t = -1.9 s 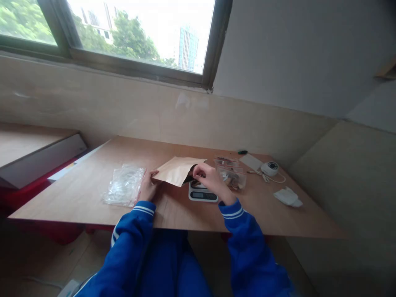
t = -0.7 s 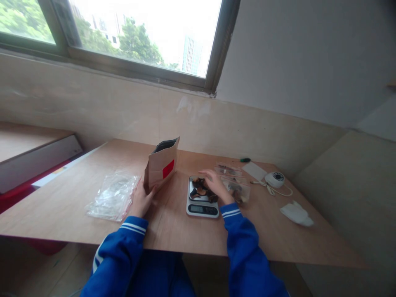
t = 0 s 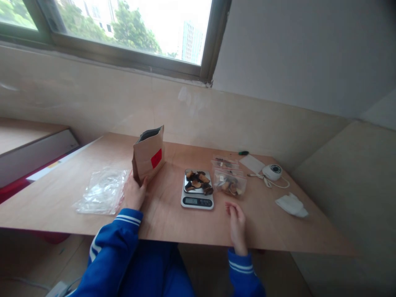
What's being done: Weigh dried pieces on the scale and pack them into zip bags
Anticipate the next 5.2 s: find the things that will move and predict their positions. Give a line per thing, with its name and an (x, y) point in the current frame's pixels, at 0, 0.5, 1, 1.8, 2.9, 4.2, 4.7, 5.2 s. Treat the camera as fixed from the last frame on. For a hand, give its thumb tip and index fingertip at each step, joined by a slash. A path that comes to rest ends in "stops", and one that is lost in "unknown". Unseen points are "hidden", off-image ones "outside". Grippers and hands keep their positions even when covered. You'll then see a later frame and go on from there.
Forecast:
clear zip bag with red seal: hidden hidden hidden (190, 212) (167, 186) stops
left hand: (148, 177)/(141, 170) (139, 180)/(130, 170) unknown
right hand: (229, 205)/(225, 204) (227, 206)/(223, 205) (225, 207)/(221, 206) (205, 219)/(203, 215) (209, 191)/(204, 189) (193, 188)/(192, 180) (176, 187)/(177, 174) (193, 182)/(197, 170)

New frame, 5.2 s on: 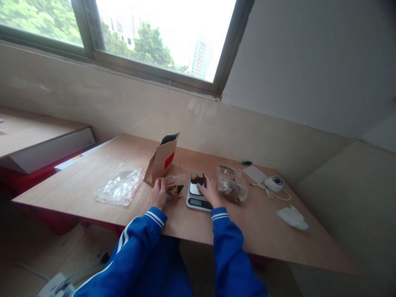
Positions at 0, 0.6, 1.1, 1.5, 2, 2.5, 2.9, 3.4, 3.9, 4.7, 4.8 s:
clear zip bag with red seal: (176, 186) (176, 187) (176, 187) (176, 187) (175, 187) (172, 187) (172, 185) (172, 186) (173, 188) (179, 202) (180, 202)
bunch of dried peel pieces: (199, 180) (200, 179) (176, 190) (176, 190) (176, 189) (171, 190) (172, 186) (172, 186) (173, 188) (179, 202) (180, 203)
tan dried peel piece: hidden hidden hidden (197, 178) (202, 177) (173, 180) hidden hidden hidden hidden hidden
left hand: (163, 179)/(165, 182) (164, 179)/(166, 182) (163, 179)/(165, 182) (163, 179)/(166, 182) (162, 179)/(165, 182) (160, 179)/(163, 182) (158, 179)/(163, 181) (159, 178)/(163, 181) (157, 180)/(161, 184) (171, 186)/(173, 189) (172, 187)/(174, 190)
right hand: (198, 184)/(203, 174) (206, 181)/(207, 175) (192, 175)/(191, 169) (195, 180)/(195, 175) (201, 178)/(202, 172) (172, 184)/(170, 174) (194, 175)/(190, 171) (199, 179)/(195, 178) (184, 182)/(181, 176) (193, 185)/(192, 176) (196, 188)/(190, 181)

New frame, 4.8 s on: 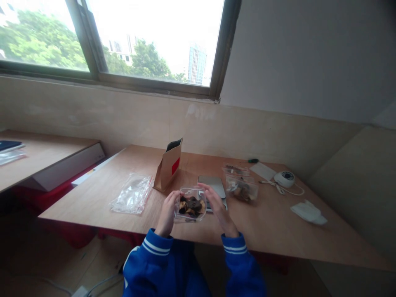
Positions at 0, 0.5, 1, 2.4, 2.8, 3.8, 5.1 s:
clear zip bag with red seal: (191, 205) (199, 209) (207, 218) (198, 213) (198, 214) (199, 222) (202, 216)
bunch of dried peel pieces: (191, 206) (198, 209) (205, 223) (203, 218) (205, 216) (202, 228) (206, 219)
left hand: (182, 191)/(183, 194) (185, 204)/(188, 200) (188, 211)/(187, 207) (185, 198)/(179, 200) (176, 198)/(173, 197) (178, 205)/(178, 206) (181, 203)/(178, 202)
right hand: (205, 190)/(198, 184) (215, 192)/(213, 192) (232, 202)/(227, 202) (215, 212)/(210, 199) (207, 217)/(212, 203) (225, 208)/(217, 207) (228, 209)/(225, 209)

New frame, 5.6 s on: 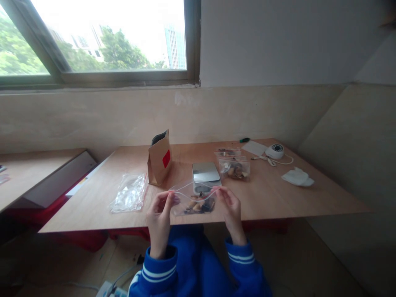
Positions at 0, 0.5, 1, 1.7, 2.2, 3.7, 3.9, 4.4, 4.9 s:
left hand: (174, 195)/(174, 195) (172, 197)/(171, 195) (173, 195)/(174, 197) (173, 198)/(171, 200) (169, 199)/(168, 201) (177, 199)/(176, 197) (179, 201)/(178, 198) stops
right hand: (217, 192)/(215, 190) (223, 190)/(220, 192) (224, 189)/(222, 190) (212, 191)/(209, 188) (211, 195)/(209, 194) (206, 194)/(204, 193) (208, 195)/(207, 194) (210, 195)/(208, 194) (206, 198)/(204, 199)

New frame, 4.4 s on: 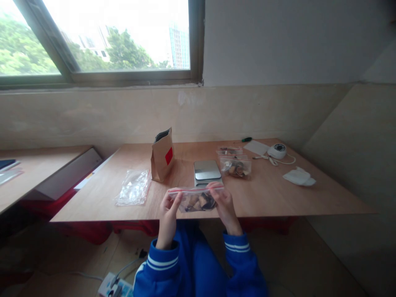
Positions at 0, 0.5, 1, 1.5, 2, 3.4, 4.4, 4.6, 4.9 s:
bunch of dried peel pieces: (198, 202) (195, 203) (198, 204) (198, 206) (198, 208) stops
left hand: (181, 194)/(181, 191) (181, 195)/(181, 193) (184, 197)/(183, 195) (186, 198)/(185, 195) (188, 197)/(187, 197) (189, 198)/(189, 197) (193, 200)/(192, 198) stops
right hand: (210, 189)/(208, 189) (206, 192)/(204, 193) (208, 191)/(209, 194) (208, 192)/(205, 191) (205, 195)/(203, 197) (199, 196)/(198, 198) (197, 201)/(196, 200) stops

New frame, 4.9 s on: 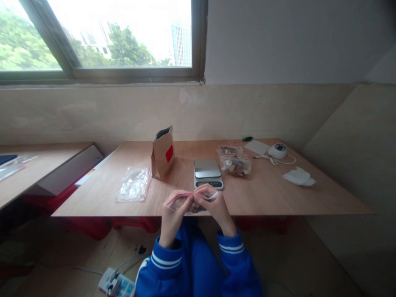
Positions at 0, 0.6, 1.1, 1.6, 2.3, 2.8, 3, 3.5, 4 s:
clear zip bag with red seal: (194, 202) (197, 201) (202, 201) (197, 200) (215, 197) (239, 181) (242, 173) (241, 171) (234, 157)
bunch of dried peel pieces: (196, 207) (200, 204) (204, 203) (197, 203) (218, 199) (241, 186) (244, 177) (240, 175) (237, 161)
left hand: (192, 198)/(192, 196) (189, 197)/(193, 198) (178, 191)/(188, 199) (172, 188)/(182, 197) (210, 202)/(211, 204) (199, 195)/(201, 200) (190, 191)/(193, 196) (166, 176)/(147, 169) unknown
right hand: (195, 195)/(195, 196) (207, 188)/(203, 193) (229, 182)/(215, 194) (219, 183)/(208, 185) (238, 179)/(226, 180) (260, 170)/(249, 179) (263, 162)/(258, 169) (231, 177)/(247, 167) (227, 163)/(238, 153)

